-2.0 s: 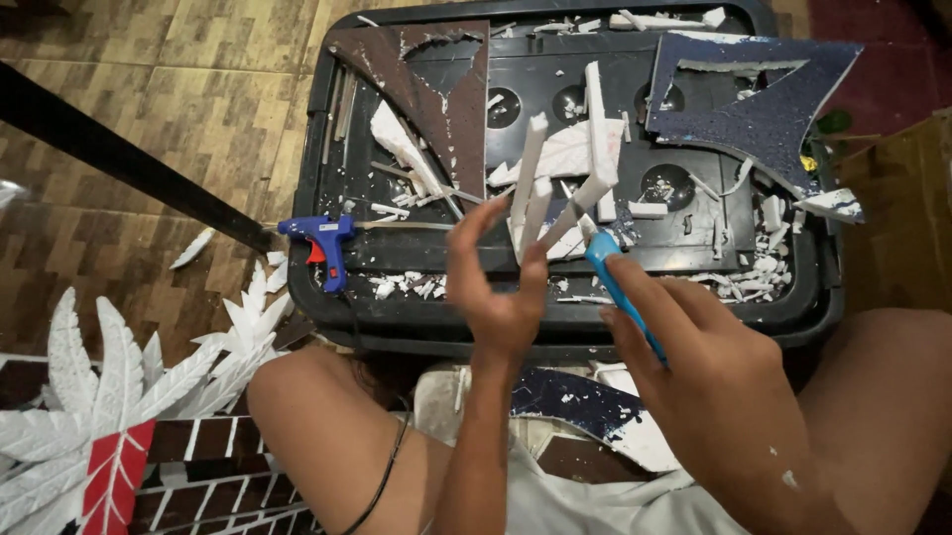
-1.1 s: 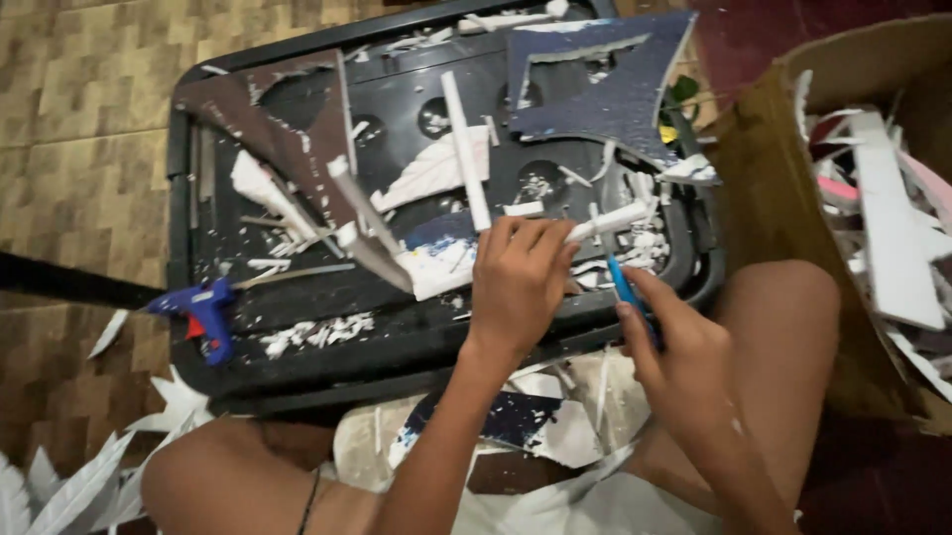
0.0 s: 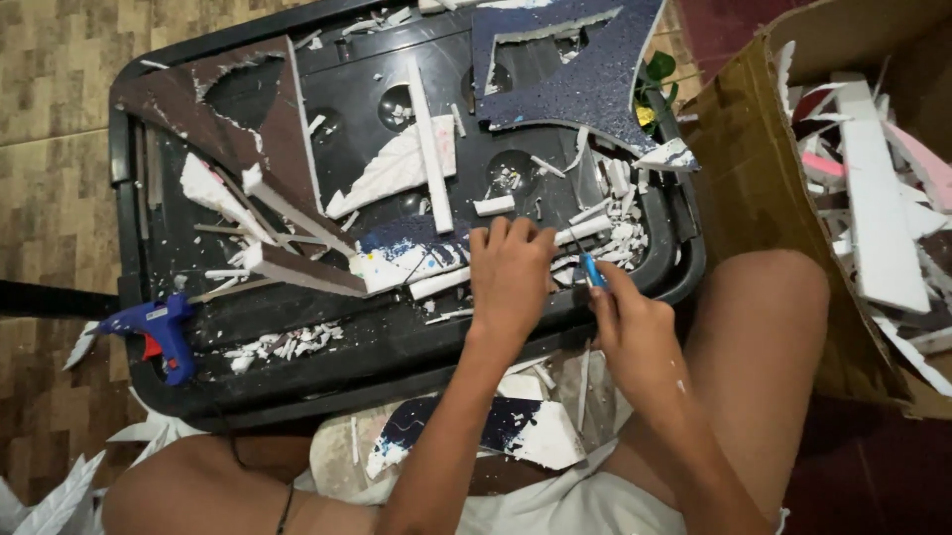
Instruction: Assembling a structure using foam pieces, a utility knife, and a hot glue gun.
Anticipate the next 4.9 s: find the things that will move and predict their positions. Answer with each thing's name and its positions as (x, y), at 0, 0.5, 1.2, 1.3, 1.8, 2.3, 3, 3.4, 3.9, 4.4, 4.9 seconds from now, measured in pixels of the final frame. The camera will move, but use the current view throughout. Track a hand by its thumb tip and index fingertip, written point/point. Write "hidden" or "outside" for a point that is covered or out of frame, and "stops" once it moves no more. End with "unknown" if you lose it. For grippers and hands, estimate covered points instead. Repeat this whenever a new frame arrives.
blue utility knife: (592, 272) (591, 273) (585, 266) (587, 270) (599, 291) (646, 222) (595, 256) (678, 238) (593, 254) (596, 230) (597, 243)
white foam strip with brown face: (498, 260) (494, 261) (494, 261) (492, 260) (482, 259) (453, 312) (475, 304) (475, 304) (475, 304) (475, 304) (501, 294)
long white foam strip with brown face: (430, 147) (430, 147) (430, 147) (430, 147) (430, 147) (430, 147) (440, 140) (538, 261) (485, 271) (491, 263) (499, 218)
left hand: (551, 250)/(551, 240) (558, 240)/(559, 233) (558, 238)/(559, 233) (558, 237)/(558, 232) (552, 230)/(554, 225) (538, 274)/(530, 260) (435, 206)/(420, 192) (457, 308)/(463, 280) (431, 324)/(432, 304) (437, 315)/(433, 294) (483, 316)/(486, 298)
right hand: (595, 295)/(590, 269) (594, 295)/(589, 259) (588, 287)/(582, 257) (591, 290)/(584, 260) (605, 316)/(600, 282) (655, 253)/(648, 217) (586, 269)/(575, 241) (650, 249)/(661, 237) (568, 262)/(577, 273) (587, 245)/(606, 212) (505, 301)/(503, 286)

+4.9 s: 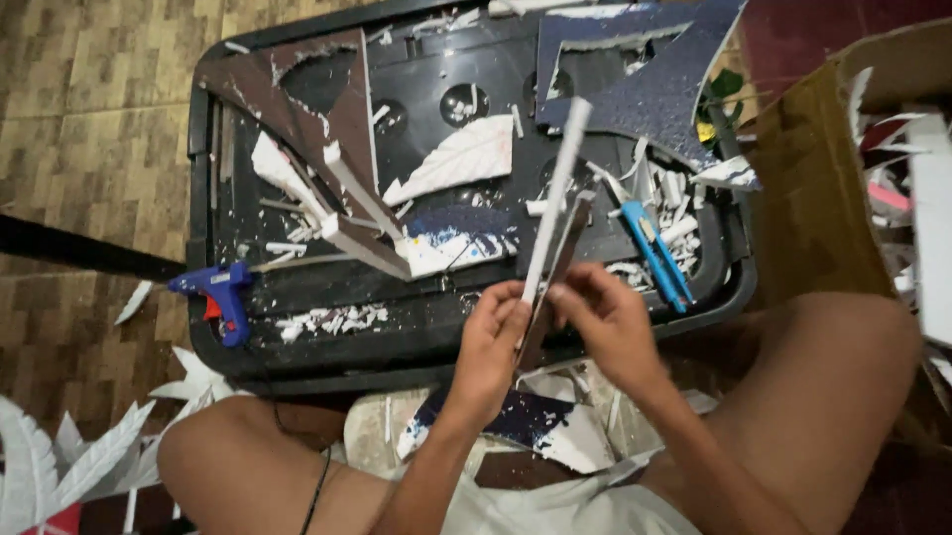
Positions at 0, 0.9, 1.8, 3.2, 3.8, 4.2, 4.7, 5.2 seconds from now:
blue utility knife: (653, 250) (653, 250) (653, 250) (653, 250) (653, 250) (653, 250) (646, 238) (680, 269)
white foam strip with brown face: (556, 276) (576, 246) (577, 244) (583, 241) (574, 258) (546, 295) (549, 250) (523, 274)
long white foam strip with brown face: (552, 211) (547, 213) (570, 219) (572, 222) (563, 227) (536, 251) (562, 229) (547, 263)
left hand: (526, 305)/(530, 288) (535, 300)/(548, 286) (559, 308)/(564, 281) (578, 303)/(570, 278) (565, 307)/(558, 284) (546, 220)/(548, 212) (564, 245)/(564, 260) (596, 252)/(589, 248)
right hand: (550, 291)/(549, 278) (586, 261)/(577, 238) (584, 258)/(586, 235) (608, 252)/(606, 217) (579, 274)/(582, 231) (550, 313)/(551, 266) (636, 271)/(667, 245) (679, 312)/(692, 279)

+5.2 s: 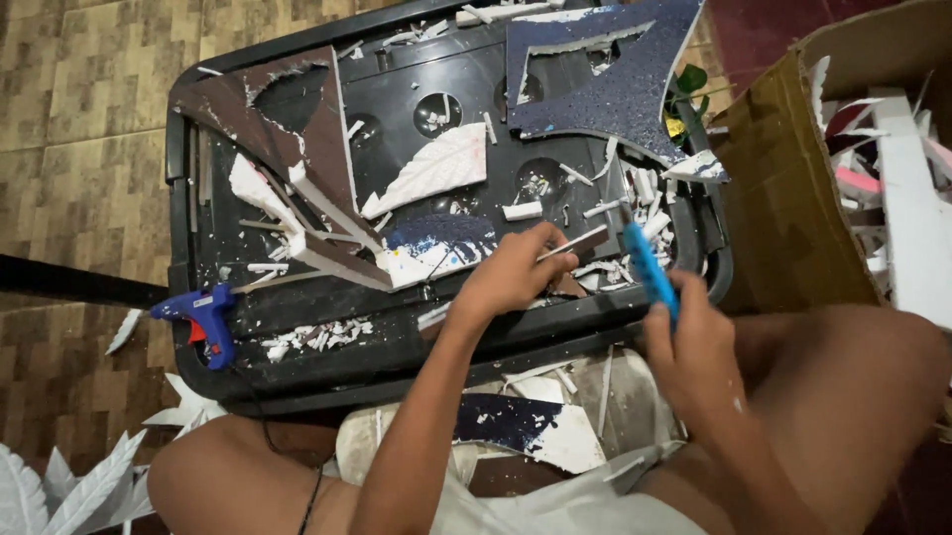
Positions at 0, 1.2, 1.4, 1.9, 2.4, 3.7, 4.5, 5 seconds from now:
blue utility knife: (650, 270) (627, 296) (626, 290) (632, 295) (641, 304) (679, 321) (680, 328) (668, 322)
white foam strip with brown face: (491, 290) (541, 275) (543, 272) (546, 278) (541, 316) (571, 305) stops
long white foam strip with brown face: (521, 273) (565, 262) (569, 258) (572, 265) (568, 292) (600, 289) (599, 275) (595, 276)
left hand: (568, 260)/(562, 256) (592, 271)/(585, 269) (598, 268)/(592, 272) (602, 276)/(593, 278) (599, 278)/(603, 285) (624, 311)/(620, 287) (627, 294)/(616, 271) (618, 292)/(612, 278)
right hand: (654, 312)/(664, 279) (648, 368)/(642, 310) (647, 359)/(641, 306) (657, 358)/(652, 307) (663, 361)/(661, 314) (688, 340)/(697, 300) (667, 347)/(693, 315) (665, 349)/(683, 320)

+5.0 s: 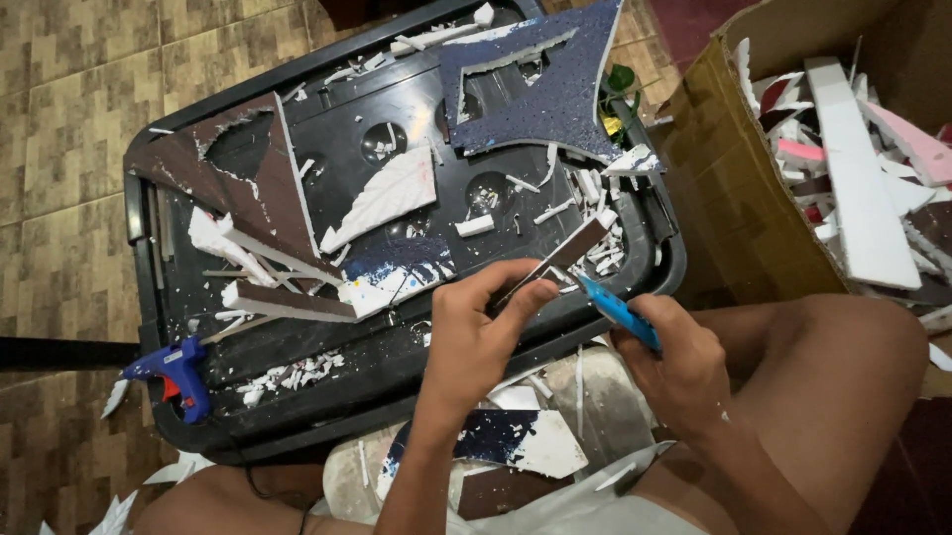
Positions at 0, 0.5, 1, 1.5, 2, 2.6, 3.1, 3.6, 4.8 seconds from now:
blue utility knife: (619, 312) (616, 315) (619, 319) (619, 319) (660, 288) (557, 254) (574, 272) stops
white foam strip with brown face: (509, 302) (513, 306) (519, 309) (518, 316) (509, 305) (498, 344) (412, 360) (375, 393) (145, 422)
long white foam strip with brown face: (533, 276) (544, 287) (553, 289) (554, 296) (513, 303) (467, 357) (349, 373) (279, 432) (65, 462)
left hand: (554, 289)/(550, 276) (557, 301)/(561, 290) (562, 301)/(561, 293) (567, 302)/(563, 298) (543, 306)/(542, 287) (536, 351)/(508, 314) (406, 326)/(402, 308) (385, 426)/(353, 374) (93, 391)/(111, 393)
right hand: (623, 338)/(632, 308) (621, 335)/(627, 308) (614, 329)/(627, 309) (612, 332)/(628, 312) (648, 305)/(665, 284) (578, 286)/(581, 250) (461, 389)/(449, 360) (434, 433)/(420, 414) (188, 393)/(226, 372)

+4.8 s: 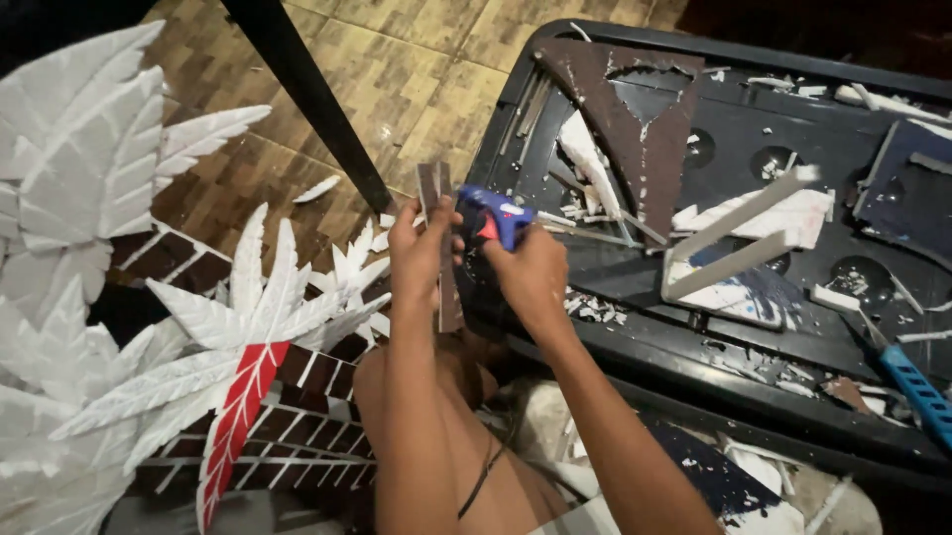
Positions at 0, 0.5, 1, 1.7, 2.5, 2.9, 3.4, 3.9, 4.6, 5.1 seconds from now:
blue hot glue gun: (495, 215) (596, 266) (713, 357) (737, 358) (730, 341) (728, 350) (751, 352) (727, 335) (664, 332) (667, 334)
white foam strip with brown face: (449, 245) (494, 239) (550, 216) (527, 269) (538, 248) (630, 317) (629, 336) (588, 317) (565, 309) (567, 314)
long white foam strip with brown face: (436, 242) (475, 216) (554, 199) (568, 246) stops
left hand: (444, 197)/(439, 205) (508, 222)/(476, 201) (559, 235)/(541, 184) (555, 257)/(526, 248) (529, 221)/(555, 249) (683, 389)/(676, 338) (698, 404)/(684, 361) (673, 393)/(677, 337) (653, 391)/(651, 331) (654, 390)/(633, 347)
right hand: (489, 245)/(513, 249) (552, 297)/(577, 292) (703, 367)/(655, 338) (768, 374)/(691, 385) (730, 352)/(690, 371) (742, 375)/(711, 344) (750, 387)/(703, 362) (779, 418)/(735, 323) (740, 419)/(756, 404) (745, 409)/(743, 395)

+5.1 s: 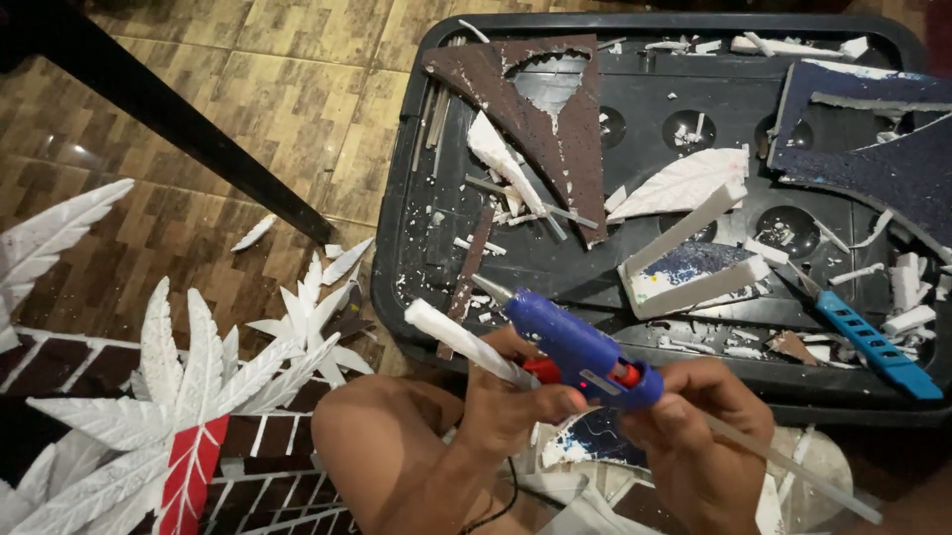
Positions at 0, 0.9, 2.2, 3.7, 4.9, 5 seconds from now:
blue hot glue gun: (577, 348) (582, 365) (667, 422) (676, 415) (690, 416) (695, 422)
white foam strip with brown face: (476, 348) (472, 355) (432, 250) (456, 296) stops
left hand: (573, 410)/(548, 367) (591, 427)/(586, 363) (394, 220)/(408, 207) (415, 258)/(429, 252) stops
right hand: (668, 407)/(666, 390) (689, 410)/(665, 429) (691, 454)/(644, 394) (688, 428)/(642, 404) (706, 423)/(654, 405) (717, 436)/(653, 404)

